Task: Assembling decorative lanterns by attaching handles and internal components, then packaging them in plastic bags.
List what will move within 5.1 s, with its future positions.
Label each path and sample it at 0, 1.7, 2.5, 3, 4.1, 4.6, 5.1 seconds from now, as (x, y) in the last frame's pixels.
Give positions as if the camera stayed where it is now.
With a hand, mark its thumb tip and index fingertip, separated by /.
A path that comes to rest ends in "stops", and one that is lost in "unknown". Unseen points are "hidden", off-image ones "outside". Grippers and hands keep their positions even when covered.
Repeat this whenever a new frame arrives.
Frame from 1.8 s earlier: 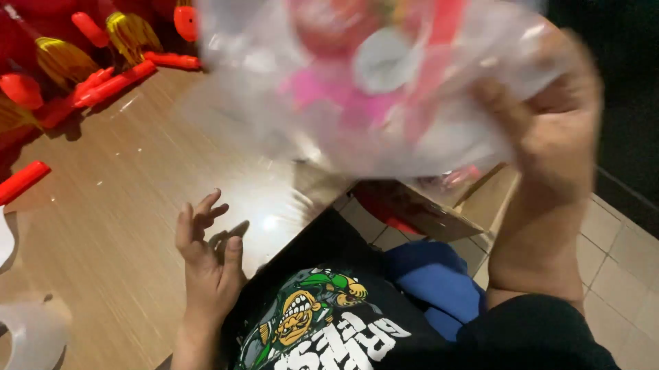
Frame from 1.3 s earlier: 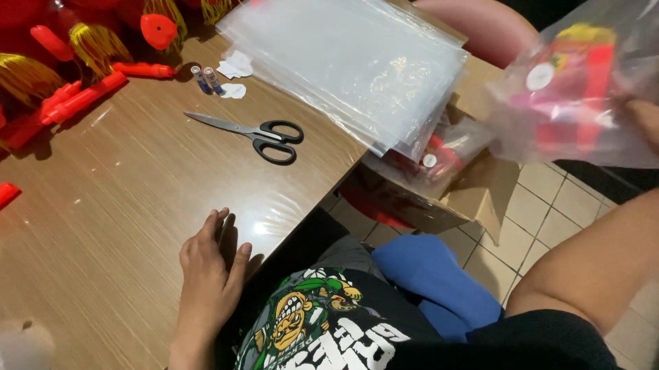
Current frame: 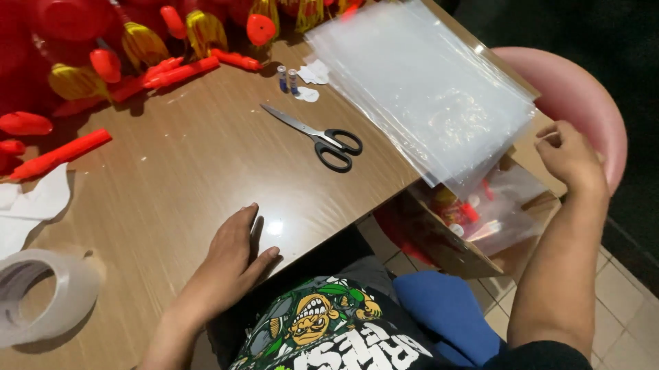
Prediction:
empty clear plastic bag: (427, 92) (327, 87) (221, 193) (225, 204) (236, 195) stops
left hand: (273, 251)/(253, 209) (93, 182)/(101, 175) (111, 217)/(76, 180) (126, 194)/(95, 170) outside outside outside
right hand: (533, 143)/(533, 139) (385, 154)/(362, 126) (183, 293)/(164, 255) (132, 320)/(127, 281) (194, 216)/(183, 185) (195, 210)/(187, 183) (188, 215)/(179, 188)

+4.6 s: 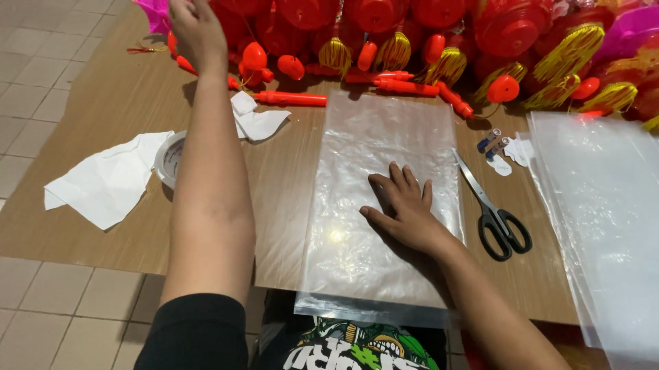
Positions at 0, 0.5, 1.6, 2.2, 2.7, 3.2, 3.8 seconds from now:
small lantern with pink roof: (154, 14) (154, 14) (88, 2) outside outside (194, 22) (423, 114)
red tube lantern handle: hidden hidden (196, 65) (196, 65) (156, 53) (160, 15) (349, 227)
left hand: outside/(198, 17) (175, 43)/(143, 38) (115, 27)/(110, 23) (113, 17)/(106, 10) outside outside (402, 178)/(406, 147)
right hand: (364, 210)/(369, 181) (357, 210)/(359, 181) (362, 220)/(363, 188) (363, 222)/(365, 189) (363, 217)/(365, 186) (363, 216)/(368, 183) (421, 167)/(438, 133)

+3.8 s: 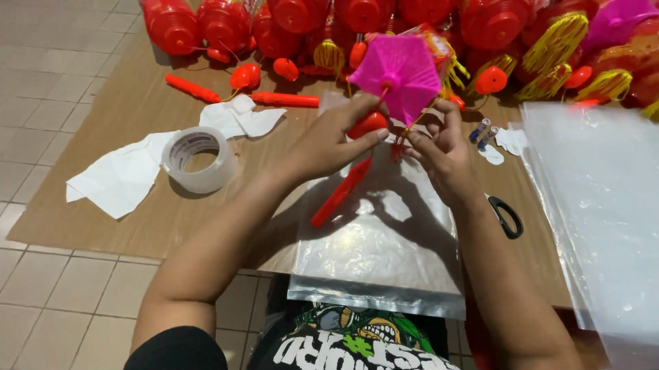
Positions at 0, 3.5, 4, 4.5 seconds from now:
small lantern with pink roof: (404, 74) (388, 120) (395, 120) (394, 119)
red tube lantern handle: (342, 192) (327, 208) stops
roll of clear tape: (198, 159) (198, 159) (198, 159) (203, 146)
left hand: (388, 139)/(392, 111) (449, 324)/(464, 353) (146, 237)/(247, 261) (239, 171)/(217, 146)
right hand: (409, 132)/(425, 99) (401, 139)/(406, 127) (411, 135)/(417, 124) (416, 132)/(436, 113)

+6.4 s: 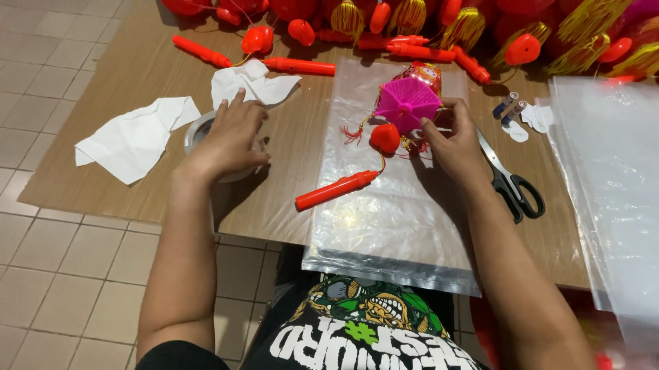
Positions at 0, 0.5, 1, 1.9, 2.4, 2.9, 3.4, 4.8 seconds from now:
small lantern with pink roof: (410, 101) (408, 101) (409, 100) (407, 87) stops
red tube lantern handle: (336, 190) (336, 190) (336, 188) (382, 140) (380, 132) (380, 130) (376, 129) (379, 124)
left hand: (273, 161)/(266, 125) (342, 142)/(338, 120) (366, 190)/(355, 176) (368, 101)/(378, 108) (366, 99)/(372, 103) (368, 99)/(372, 102) (369, 103)/(370, 110) (366, 97)/(358, 115)
right hand: (417, 123)/(432, 106) (421, 121)/(443, 101) (431, 113)/(451, 101) (380, 147)/(370, 148) (386, 136)/(377, 144) (383, 143)/(375, 137) (378, 147)/(371, 140) (377, 138)/(380, 122)

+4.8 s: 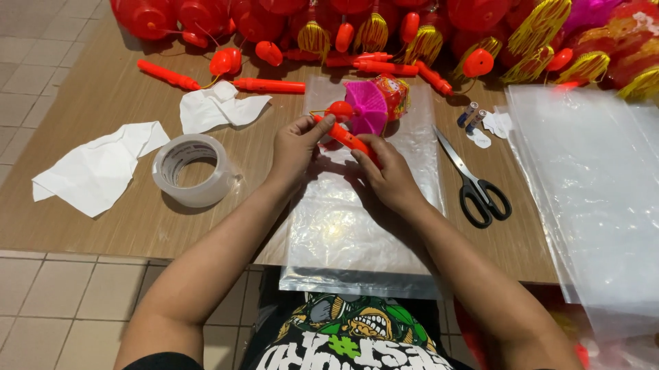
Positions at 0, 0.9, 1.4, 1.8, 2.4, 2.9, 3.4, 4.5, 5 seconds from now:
red tube lantern handle: (350, 141) (352, 144) (355, 150) (379, 131) (358, 149) (350, 148) (355, 153) stops
blue and silver AA battery: (466, 114) (466, 114) (466, 114) (466, 114) (466, 114) (466, 114) (469, 110) (369, 137) (364, 135)
blue and silver AA battery: (475, 121) (475, 121) (475, 121) (475, 121) (475, 121) (475, 121) (478, 116) (389, 137) (381, 122)
left hand: (336, 114)/(330, 132) (334, 117)/(327, 136) (321, 109)/(318, 129) (328, 129)/(320, 137) (363, 165)/(361, 146) (359, 157)/(355, 148) (366, 166)/(356, 150) (360, 166)/(354, 152) (357, 165)/(350, 150)
right hand: (351, 153)/(352, 138) (352, 159)/(358, 139) (356, 158)/(358, 141) (368, 147)/(376, 126) (354, 166)/(369, 139) (469, 103)/(485, 87) (459, 120)/(469, 111) (372, 154)/(367, 131) (374, 133)/(364, 99)

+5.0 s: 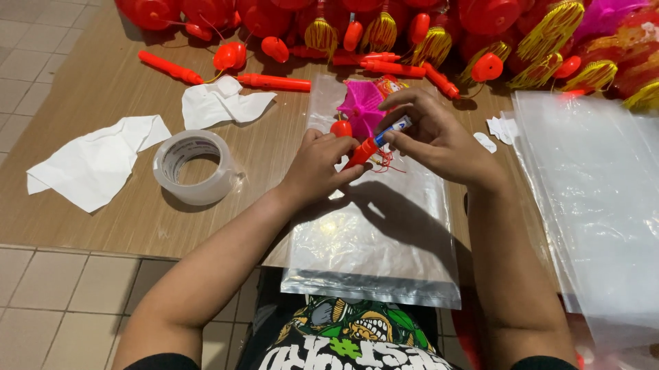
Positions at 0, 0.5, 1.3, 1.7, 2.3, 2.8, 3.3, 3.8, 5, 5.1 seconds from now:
small lantern with pink roof: (369, 104) (369, 104) (369, 104) (369, 104) (374, 101) (356, 112) (341, 98) (337, 95) stops
red tube lantern handle: (361, 154) (361, 154) (360, 142) (413, 132) (401, 141) (383, 151) (382, 153) (369, 158) (358, 153) (354, 151)
blue and silver AA battery: (398, 126) (373, 142) (375, 127) hidden hidden hidden hidden hidden hidden hidden
left hand: (365, 167)/(359, 151) (365, 167)/(359, 145) (364, 162)/(353, 137) (309, 160)/(326, 147) (329, 137)/(322, 111) (293, 92)/(290, 88) (339, 131)/(343, 117) (346, 148)/(349, 136) (341, 154)/(347, 139) (338, 153)/(344, 131)
right hand: (387, 136)/(378, 101) (379, 142)/(372, 102) (360, 149)/(360, 131) (412, 109)/(407, 101) (392, 122)/(387, 112) (370, 140)/(366, 129) (369, 141)/(365, 129) (353, 165)/(352, 144) (360, 163)/(358, 146) (359, 159)/(354, 142)

